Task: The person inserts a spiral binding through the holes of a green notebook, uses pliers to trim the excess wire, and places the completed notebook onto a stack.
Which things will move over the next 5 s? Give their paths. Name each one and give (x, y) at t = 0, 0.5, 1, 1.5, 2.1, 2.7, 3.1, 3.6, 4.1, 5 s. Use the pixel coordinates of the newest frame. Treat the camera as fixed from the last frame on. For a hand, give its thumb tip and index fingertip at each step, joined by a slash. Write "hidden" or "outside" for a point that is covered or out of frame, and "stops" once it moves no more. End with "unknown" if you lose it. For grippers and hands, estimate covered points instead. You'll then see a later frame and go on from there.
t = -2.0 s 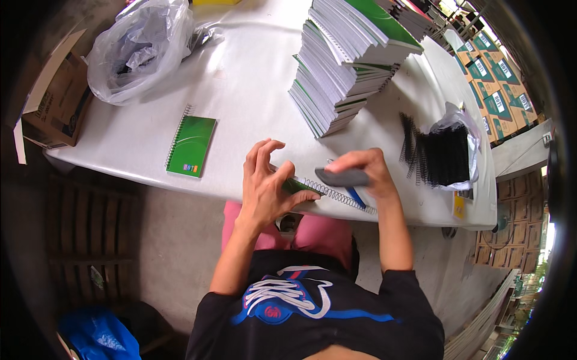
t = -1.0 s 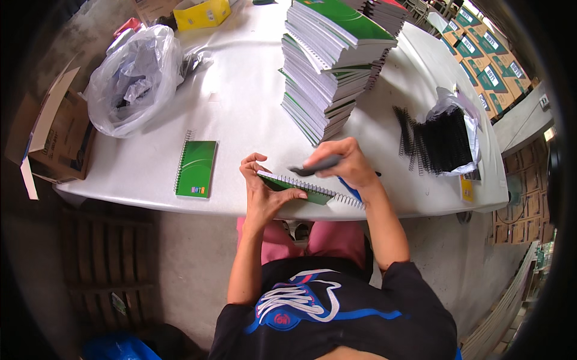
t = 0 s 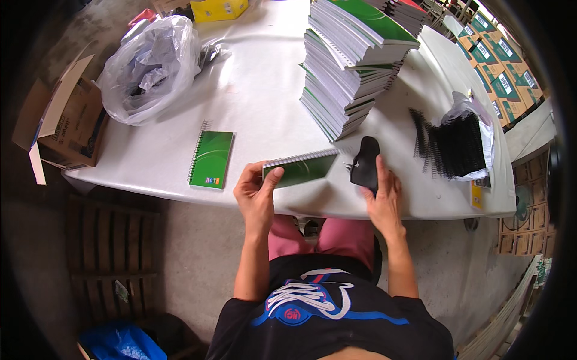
black rubber pad: (366, 165) (395, 169) stops
blue-handled pliers: (354, 169) (320, 195) (300, 207) (343, 179) (349, 177) stops
green notebook: (301, 168) (279, 158) (271, 156) (206, 183) (214, 150) (207, 156) stops
green notebook: (374, 20) (374, 20) (374, 20) (374, 20) (374, 20) (404, 3) (300, 190) (297, 180) (290, 183) (292, 184)
black spiral coil: (305, 157) (286, 149) (282, 148) (220, 171) (233, 155) (224, 163) stops
black spiral coil: hidden hidden hidden hidden hidden hidden hidden hidden (430, 123) (347, 177)
left hand: (281, 168)/(274, 165) (275, 174)/(267, 170) (271, 180)/(264, 176) (197, 131)/(204, 132) (236, 164)/(211, 144) (252, 140)/(210, 103) (327, 200)/(311, 180) (330, 182)/(307, 181) (324, 183)/(301, 183) (327, 185)/(306, 178)
right hand: (362, 188)/(380, 157) (317, 205)/(309, 174) (299, 222)/(284, 206) (339, 191)/(341, 168) (446, 24)/(430, 19) (427, 14)/(428, 0) (330, 203)/(320, 177) (417, 138)/(427, 130) (436, 128)/(438, 120) (341, 181)/(338, 170)

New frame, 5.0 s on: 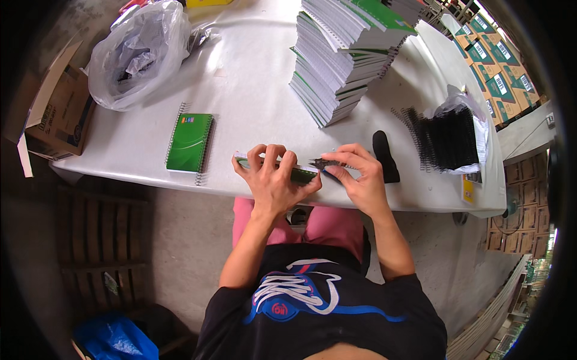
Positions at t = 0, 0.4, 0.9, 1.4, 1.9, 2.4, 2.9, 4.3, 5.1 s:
black rubber pad: (385, 157) (385, 157) (385, 157) (385, 157) (385, 157) (383, 155) (317, 197) (327, 161) (353, 149)
green notebook: (278, 170) (276, 169) (276, 167) (277, 166) (283, 165) (290, 169) (277, 178) (281, 168) (277, 167)
black spiral coil: (335, 164) (336, 172) (333, 171) (332, 176) (343, 171) (350, 191) (324, 191) (315, 178) (313, 157)
left hand: (314, 172)/(293, 165) (312, 175)/(289, 165) (313, 173)/(287, 163) (313, 176)/(284, 165) (308, 168)/(292, 160) (316, 178)/(293, 159) (299, 189)/(278, 172) (297, 175)/(262, 139) (293, 167)/(267, 156)
right hand: (329, 169)/(326, 156) (323, 177)/(317, 165) (323, 182)/(316, 167) (320, 181)/(316, 167) (313, 168)/(318, 165) (371, 167)/(392, 146) (324, 197)/(317, 185) (319, 161)/(307, 153) (296, 163)/(296, 154)

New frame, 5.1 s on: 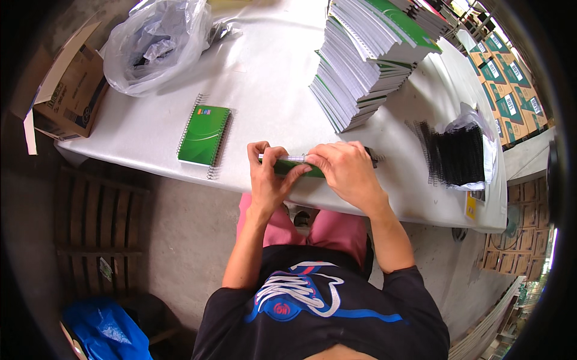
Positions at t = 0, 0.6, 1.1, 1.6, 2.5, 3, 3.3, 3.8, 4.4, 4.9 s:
black rubber pad: (371, 157) (371, 157) (371, 157) (328, 159) (314, 161) (293, 157) (286, 144) (414, 154) (418, 159) (418, 159)
blue-handled pliers: (358, 167) (358, 167) (358, 167) (358, 167) (358, 167) (358, 167) (358, 167) (358, 167) (348, 170) (335, 174)
green notebook: (294, 166) (297, 164) (295, 166) (297, 172) (300, 174) (300, 177) (297, 176) (279, 146) (288, 145) (279, 153)
black spiral coil: (329, 160) (332, 155) (331, 165) (333, 181) (330, 185) (318, 183) (306, 174) (294, 136) (293, 142) (287, 149)
left hand: (308, 169)/(283, 154) (307, 166)/(285, 152) (300, 159)/(285, 156) (308, 171)/(285, 153) (309, 181)/(275, 147) (308, 183)/(265, 151) (304, 181)/(275, 147) (253, 145)/(229, 129) (280, 155)/(227, 135) (276, 158)/(213, 141)
right hand: (312, 164)/(312, 155) (307, 160)/(307, 149) (311, 166)/(307, 156) (340, 165)/(330, 152) (321, 161)/(313, 153) (305, 156)/(297, 146) (304, 152)/(298, 142) (409, 173)/(423, 152) (342, 182)/(346, 156) unknown

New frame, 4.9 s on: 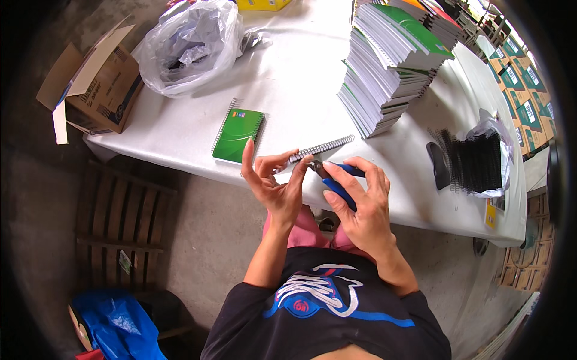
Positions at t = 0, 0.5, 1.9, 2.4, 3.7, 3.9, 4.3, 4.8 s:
blue-handled pliers: (362, 171) (342, 170) (326, 186) (383, 173) (392, 176) stops
green notebook: (309, 155) (315, 154) (313, 136) (268, 154) (236, 133) stops
green notebook: (415, 31) (415, 31) (415, 31) (415, 31) (414, 26) (465, 30) (349, 155) (332, 169)
black spiral coil: (317, 149) (320, 142) (316, 132) (275, 140) (222, 126) stops
left hand: (306, 158)/(249, 139) (299, 155)/(249, 138) (301, 160)/(266, 148) (228, 148)/(222, 136) (211, 151)/(207, 134) (255, 123)/(226, 101) (317, 153)/(328, 145) (361, 177)/(334, 163)

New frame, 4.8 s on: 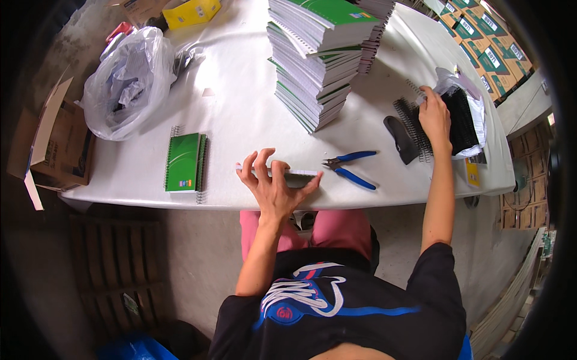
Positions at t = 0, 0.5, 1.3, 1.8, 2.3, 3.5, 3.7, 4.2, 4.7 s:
black rubber pad: (401, 139) (401, 139) (401, 139) (394, 131) (324, 187) (309, 182) (315, 172) (288, 171) (317, 133)
black spiral coil: (418, 92) (339, 161) (346, 180) (344, 183) (325, 197) (319, 195) (310, 186) (307, 186) (296, 165)
left hand: (317, 175)/(283, 169) (311, 168)/(288, 161) (317, 172)/(286, 156) (308, 175)/(274, 163) (301, 190)/(269, 178) (306, 185)/(275, 166) (305, 179)/(268, 158) (303, 181)/(257, 145) (287, 164)/(259, 148)
right hand: (426, 100)/(423, 87) (328, 164)/(323, 152) (325, 173)/(321, 142) (381, 140)/(387, 119) (331, 188)/(322, 180) (319, 168)/(302, 165) (317, 167)/(302, 161) (300, 162)/(282, 156) (334, 138)/(320, 125)

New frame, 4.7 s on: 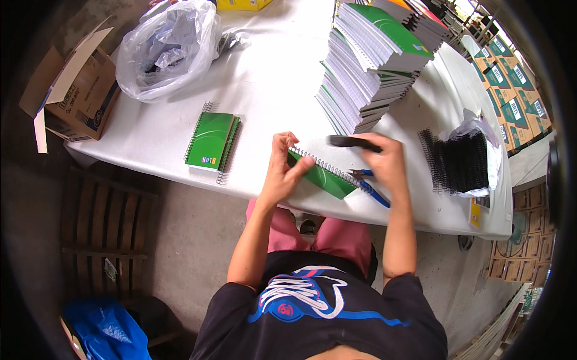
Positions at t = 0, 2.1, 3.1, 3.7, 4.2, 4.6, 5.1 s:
black rubber pad: (353, 142) (405, 152) stops
green notebook: (323, 175) (239, 137) (218, 135) (213, 138) stops
green notebook: (391, 28) (391, 28) (391, 28) (391, 28) (404, 24) (352, 91) (295, 167)
black spiral coil: (330, 167) (222, 115) (235, 145) (229, 149) stops
left hand: (317, 165)/(293, 143) (205, 155)/(194, 147) outside outside outside (321, 128)/(317, 98) (316, 182)/(301, 162)
right hand: (365, 152)/(355, 136) (355, 183)/(364, 157) (222, 126)/(238, 101) (334, 29)/outside (404, 32)/(423, 40) (369, 119)/(396, 104) (432, 149)/(436, 139)

